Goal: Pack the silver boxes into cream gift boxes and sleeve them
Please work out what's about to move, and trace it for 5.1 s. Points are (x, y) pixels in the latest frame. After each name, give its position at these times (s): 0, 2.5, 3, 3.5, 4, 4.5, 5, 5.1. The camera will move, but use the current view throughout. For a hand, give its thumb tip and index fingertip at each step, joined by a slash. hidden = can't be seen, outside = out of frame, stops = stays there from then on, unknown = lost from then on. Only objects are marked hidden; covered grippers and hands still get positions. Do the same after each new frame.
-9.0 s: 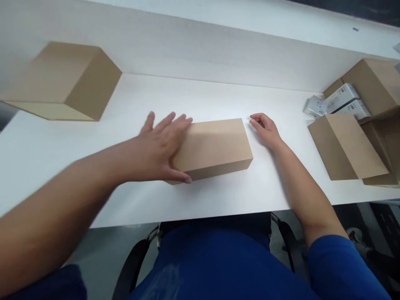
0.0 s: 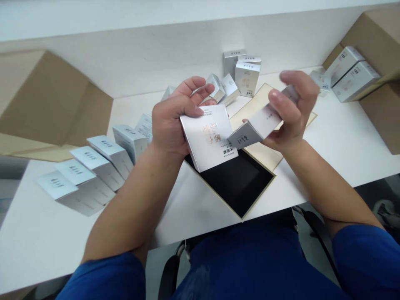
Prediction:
silver box: (209, 137) (211, 155) (215, 165) (216, 176) (233, 178) (229, 177) hidden hidden
silver box: (262, 121) (230, 148) (235, 160) (228, 173) (224, 163) (225, 163) (220, 149) (219, 147)
left hand: (197, 115)/(197, 84) (230, 137)/(230, 111) (233, 164)/(238, 119) (224, 186)/(228, 137) (220, 181)/(222, 133) (220, 182)/(227, 150) (214, 163)/(220, 138) (213, 159)/(219, 130)
right hand: (239, 129)/(246, 90) (221, 182)/(212, 114) (229, 181)/(210, 124) (229, 193)/(202, 150) (238, 171)/(218, 138) (265, 98)/(252, 101) (276, 93)/(293, 79) (272, 104)/(295, 84)

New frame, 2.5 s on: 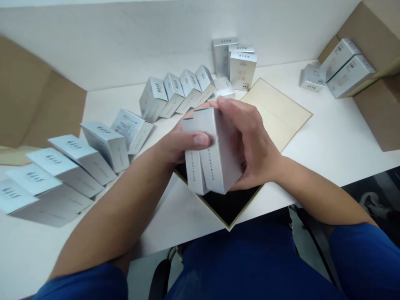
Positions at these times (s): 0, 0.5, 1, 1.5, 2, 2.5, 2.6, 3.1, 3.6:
silver box: (195, 158) (202, 169) (206, 179) (224, 180) (220, 178) hidden hidden hidden hidden
silver box: (217, 150) (224, 163) (218, 175) (215, 163) (216, 164) (211, 148) (209, 146) (206, 138) (205, 134)
silver box: hidden hidden hidden hidden (274, 90) (274, 90) (277, 92) (279, 81) (253, 104)
left hand: (215, 138)/(218, 107) (221, 168)/(228, 117) (215, 189)/(218, 136) (210, 183)/(212, 132) (210, 184)/(218, 149) (204, 163)/(210, 137) (202, 160)/(209, 128) (206, 157)/(196, 109) (209, 149)/(193, 108)
right hand: (208, 188)/(195, 111) (219, 185)/(194, 123) (220, 196)/(188, 151) (228, 174)/(207, 137) (258, 93)/(244, 97) (270, 88)/(288, 73) (266, 100)/(290, 79) (269, 89)/(288, 74) (275, 91)/(289, 73)

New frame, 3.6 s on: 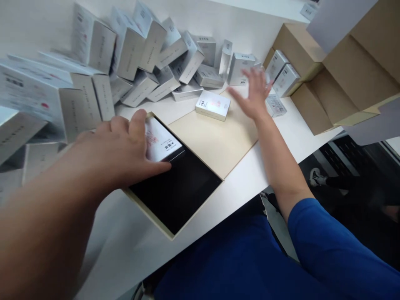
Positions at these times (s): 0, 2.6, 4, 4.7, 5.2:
cream gift box: (170, 173) (170, 173) (188, 194) (178, 202) (178, 202)
silver box: (161, 140) (169, 154) (187, 163) (182, 165) (184, 164)
silver box: (213, 105) (203, 102) (217, 192) (215, 197) (219, 209)
left hand: (168, 156)/(138, 111) (181, 171)/(136, 122) (201, 181)/(156, 127) (190, 187)/(151, 130) (192, 186)/(152, 134)
right hand: (231, 92)/(241, 76) (189, 100)/(196, 69) (211, 217)/(203, 188) (192, 216)/(203, 192) (183, 214)/(196, 195)

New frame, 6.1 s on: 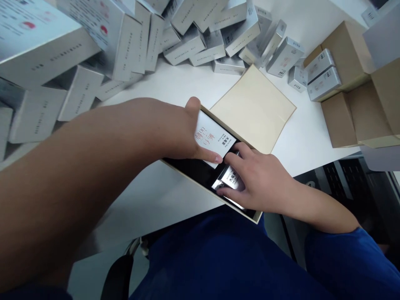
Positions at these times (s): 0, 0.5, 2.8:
cream gift box: (212, 167) (212, 167) (265, 132)
left hand: (223, 149)/(194, 104) (215, 161)/(188, 110) (228, 163)/(232, 84)
right hand: (220, 187)/(224, 165) (231, 186)/(225, 164) (277, 169)/(289, 129)

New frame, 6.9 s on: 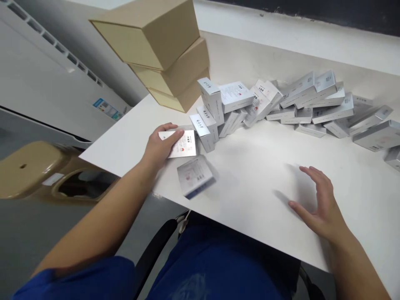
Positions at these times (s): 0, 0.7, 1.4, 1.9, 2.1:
silver box: hidden (215, 155) (266, 162) (277, 170) (276, 166)
silver box: (196, 177) (207, 191) (227, 205) (225, 209) (225, 209)
silver box: (202, 132) (239, 140) (293, 163) (305, 165) (303, 165)
right hand: (288, 200)/(302, 169) (287, 199)/(300, 169) (282, 194)/(328, 162) (282, 186)/(321, 159) (290, 182)/(318, 159)

